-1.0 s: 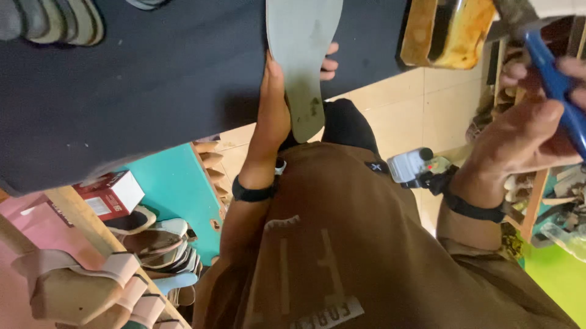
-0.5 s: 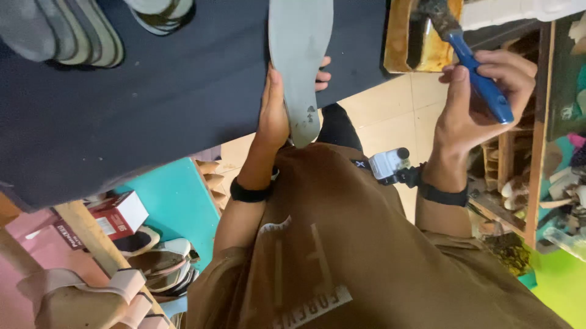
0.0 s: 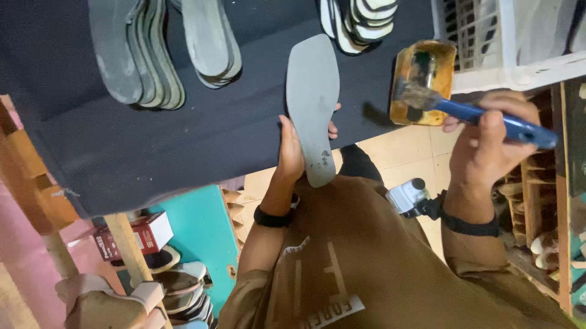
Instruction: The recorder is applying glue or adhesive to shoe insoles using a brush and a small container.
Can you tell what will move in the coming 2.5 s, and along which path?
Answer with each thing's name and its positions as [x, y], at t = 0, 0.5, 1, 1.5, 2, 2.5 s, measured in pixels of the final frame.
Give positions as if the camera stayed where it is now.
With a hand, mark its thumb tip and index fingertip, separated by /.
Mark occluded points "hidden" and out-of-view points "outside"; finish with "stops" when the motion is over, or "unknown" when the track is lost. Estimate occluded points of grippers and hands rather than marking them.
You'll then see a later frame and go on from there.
blue-handled glue brush: [472, 112] [336, 112] [350, 113] [329, 159] [448, 77] [447, 83]
left hand: [278, 114]/[325, 102] [298, 115]/[332, 119] [294, 109]/[334, 115] [289, 104]/[334, 107] [283, 103]/[324, 93] [277, 102]/[324, 92]
right hand: [488, 117]/[489, 108] [335, 130]/[333, 117] [353, 115]/[350, 105] [331, 170]/[326, 156] [452, 76]/[454, 76] [450, 88]/[455, 83]

